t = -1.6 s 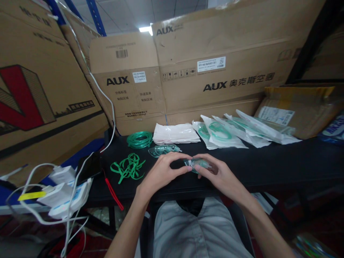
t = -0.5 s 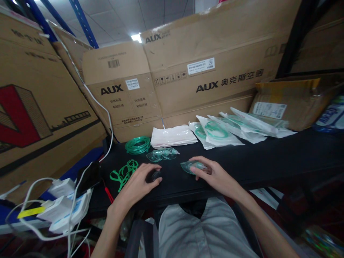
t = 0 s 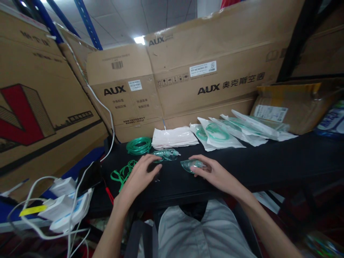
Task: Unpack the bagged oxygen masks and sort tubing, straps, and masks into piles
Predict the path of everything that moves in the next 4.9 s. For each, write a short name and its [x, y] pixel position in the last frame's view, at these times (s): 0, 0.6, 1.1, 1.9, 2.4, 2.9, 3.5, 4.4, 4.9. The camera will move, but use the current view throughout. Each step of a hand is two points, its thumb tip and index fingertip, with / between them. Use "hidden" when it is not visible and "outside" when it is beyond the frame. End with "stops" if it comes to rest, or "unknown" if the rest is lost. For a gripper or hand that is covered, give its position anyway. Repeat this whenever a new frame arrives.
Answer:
clear green oxygen mask: [192, 166] [177, 151] stops
white and clear packaging bag: [261, 125] [261, 125] [261, 125] [261, 125] [259, 125] [232, 125] [179, 125] [170, 126] [176, 134]
coil of green tubing: hidden hidden hidden hidden hidden hidden [184, 126] [195, 136] [292, 113]
clear green oxygen mask: hidden hidden hidden hidden hidden hidden [169, 120] [179, 129] [250, 117]
green elastic strap: hidden hidden hidden hidden hidden hidden [171, 119] [182, 128] [265, 121]
left hand: [161, 165]/[163, 160] [168, 154]/[170, 150] [168, 154]/[170, 149] [164, 150]/[166, 146] [164, 149]/[166, 147] [183, 137]/[184, 134] [173, 124]/[174, 123] [149, 125]/[159, 126] [165, 129]/[162, 137]
right hand: [191, 167]/[189, 161] [178, 154]/[175, 147] [176, 158]/[172, 149] [215, 121]/[216, 119] [253, 119]/[253, 116] unknown

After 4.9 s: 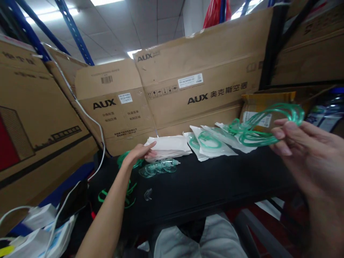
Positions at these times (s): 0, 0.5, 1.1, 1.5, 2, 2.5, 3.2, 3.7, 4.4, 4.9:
coil of green tubing: [271, 125] [265, 131] [259, 141] [237, 153] [201, 170] [196, 168] [200, 178] stops
clear green oxygen mask: [234, 130] [230, 135] [229, 144] [213, 156] [186, 190] [193, 186] [188, 193] [181, 188] [180, 196] [167, 192]
green elastic strap: [248, 133] [240, 141] [238, 152] [220, 164] [198, 181] [202, 185] [200, 192] [194, 195] [193, 196] [187, 192]
left hand: [157, 141]/[154, 149] [175, 146]/[173, 142] [183, 146]/[180, 142] [192, 132]/[194, 141] [187, 172]/[179, 162] [195, 193]/[188, 176] [190, 178]/[194, 187] [186, 185]/[188, 189] [177, 182]/[180, 196] [170, 191]/[171, 189]
right hand: [281, 127]/[278, 125] [275, 135]/[271, 134] [268, 147]/[261, 142] [254, 150]/[243, 153] [209, 167]/[211, 170] [198, 171]/[192, 169] [194, 174]/[193, 176] [194, 174]/[193, 182] [189, 175]/[189, 184] [192, 173]/[192, 184]

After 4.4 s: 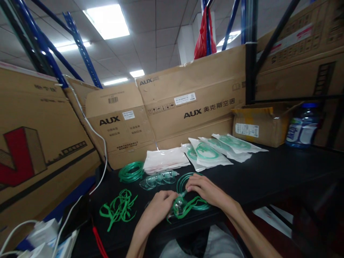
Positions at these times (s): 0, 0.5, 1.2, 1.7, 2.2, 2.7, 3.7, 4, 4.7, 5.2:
coil of green tubing: [193, 191] [195, 188] [197, 190] [204, 190] [211, 170] [200, 170] [135, 165] [131, 172] stops
clear green oxygen mask: [178, 206] [166, 201] [171, 199] [177, 199] [177, 202] [177, 202] [177, 202] [177, 202] [176, 194] [181, 187]
green elastic strap: [191, 206] [185, 201] [187, 221] [194, 213] [194, 213] [194, 213] [194, 213] [194, 213] [192, 210] [186, 208]
left hand: [176, 192]/[179, 206] [169, 201]/[170, 199] [169, 187]/[170, 190] [173, 186]/[175, 191] [192, 173]/[187, 159] [188, 159]/[189, 167] [128, 165]/[128, 170] unknown
right hand: [186, 185]/[187, 194] [189, 183]/[190, 194] [204, 182]/[206, 178] [216, 179]/[211, 175] [208, 159]/[200, 156] [205, 167]/[204, 165] [142, 156]/[141, 158] [133, 152]/[133, 152] [176, 184]/[179, 190] [181, 182]/[181, 182]

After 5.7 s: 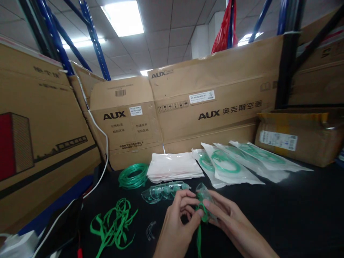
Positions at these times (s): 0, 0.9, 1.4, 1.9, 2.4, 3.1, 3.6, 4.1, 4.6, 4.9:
clear green oxygen mask: [203, 199] [223, 199] [215, 209] [214, 210] [214, 209] [217, 209] [215, 213] [217, 209] [213, 217] [228, 197]
green elastic strap: [200, 226] [208, 233] [217, 240] [214, 246] [210, 243] [215, 245] [210, 243] [213, 254] stops
left hand: [202, 209]/[197, 198] [185, 212]/[183, 224] [211, 223]/[217, 226] [206, 223]/[207, 209] [196, 210]/[200, 209] [209, 223]/[209, 228] [201, 213]/[200, 217] [209, 227]/[210, 239] [203, 219]/[204, 229] [208, 228]/[209, 241]
right hand: [204, 201]/[196, 193] [228, 197]/[220, 182] [213, 211]/[203, 196] [212, 208]/[203, 196] [212, 207]/[205, 194] [215, 211]/[207, 197] [213, 219]/[204, 205] [213, 210]/[206, 199] [211, 223]/[203, 209] [221, 199]/[218, 187]

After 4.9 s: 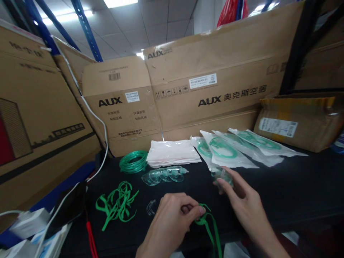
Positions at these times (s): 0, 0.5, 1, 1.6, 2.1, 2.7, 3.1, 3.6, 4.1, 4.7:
clear green oxygen mask: [223, 179] [214, 182] [211, 185] [196, 171] [184, 171] [180, 173] [181, 170] [193, 160] [191, 178] [198, 194]
green elastic strap: [209, 224] [121, 195] [122, 201] hidden hidden hidden hidden hidden hidden hidden
small metal nose clip: hidden hidden hidden hidden hidden [180, 169] [181, 171] [182, 174] [184, 178] [191, 189]
left hand: [203, 205]/[203, 215] [118, 168]/[117, 172] [116, 191]/[117, 181] [153, 182]/[156, 171] [174, 175]/[177, 167] [174, 175]/[178, 167] [175, 175]/[178, 166] [175, 174]/[176, 163] [183, 177]/[187, 173] [189, 187]/[188, 182]
right hand: [216, 181]/[214, 171] [209, 184]/[207, 172] [205, 189]/[201, 176] [192, 176]/[188, 164] [185, 174]/[177, 166] [182, 177]/[174, 167] [184, 168]/[178, 159] [189, 159]/[185, 157] [190, 182]/[186, 170] [193, 189]/[187, 182]

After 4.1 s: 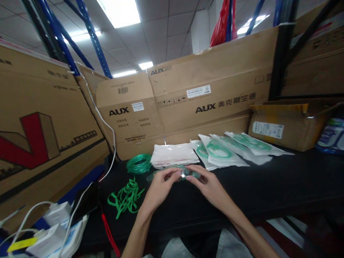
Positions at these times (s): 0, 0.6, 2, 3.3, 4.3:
clear green oxygen mask: [188, 173] [195, 187] [194, 186] [192, 193] [191, 192]
small metal nose clip: [183, 174] [189, 183] [191, 177] [182, 188] hidden
left hand: [182, 173]/[186, 170] [187, 181]/[187, 178] [191, 180]/[192, 183] [186, 194]/[185, 185] [165, 205]/[163, 203]
right hand: [188, 177]/[184, 168] [190, 183]/[186, 178] [192, 182]/[186, 175] [187, 194]/[187, 196] [187, 189]/[188, 195]

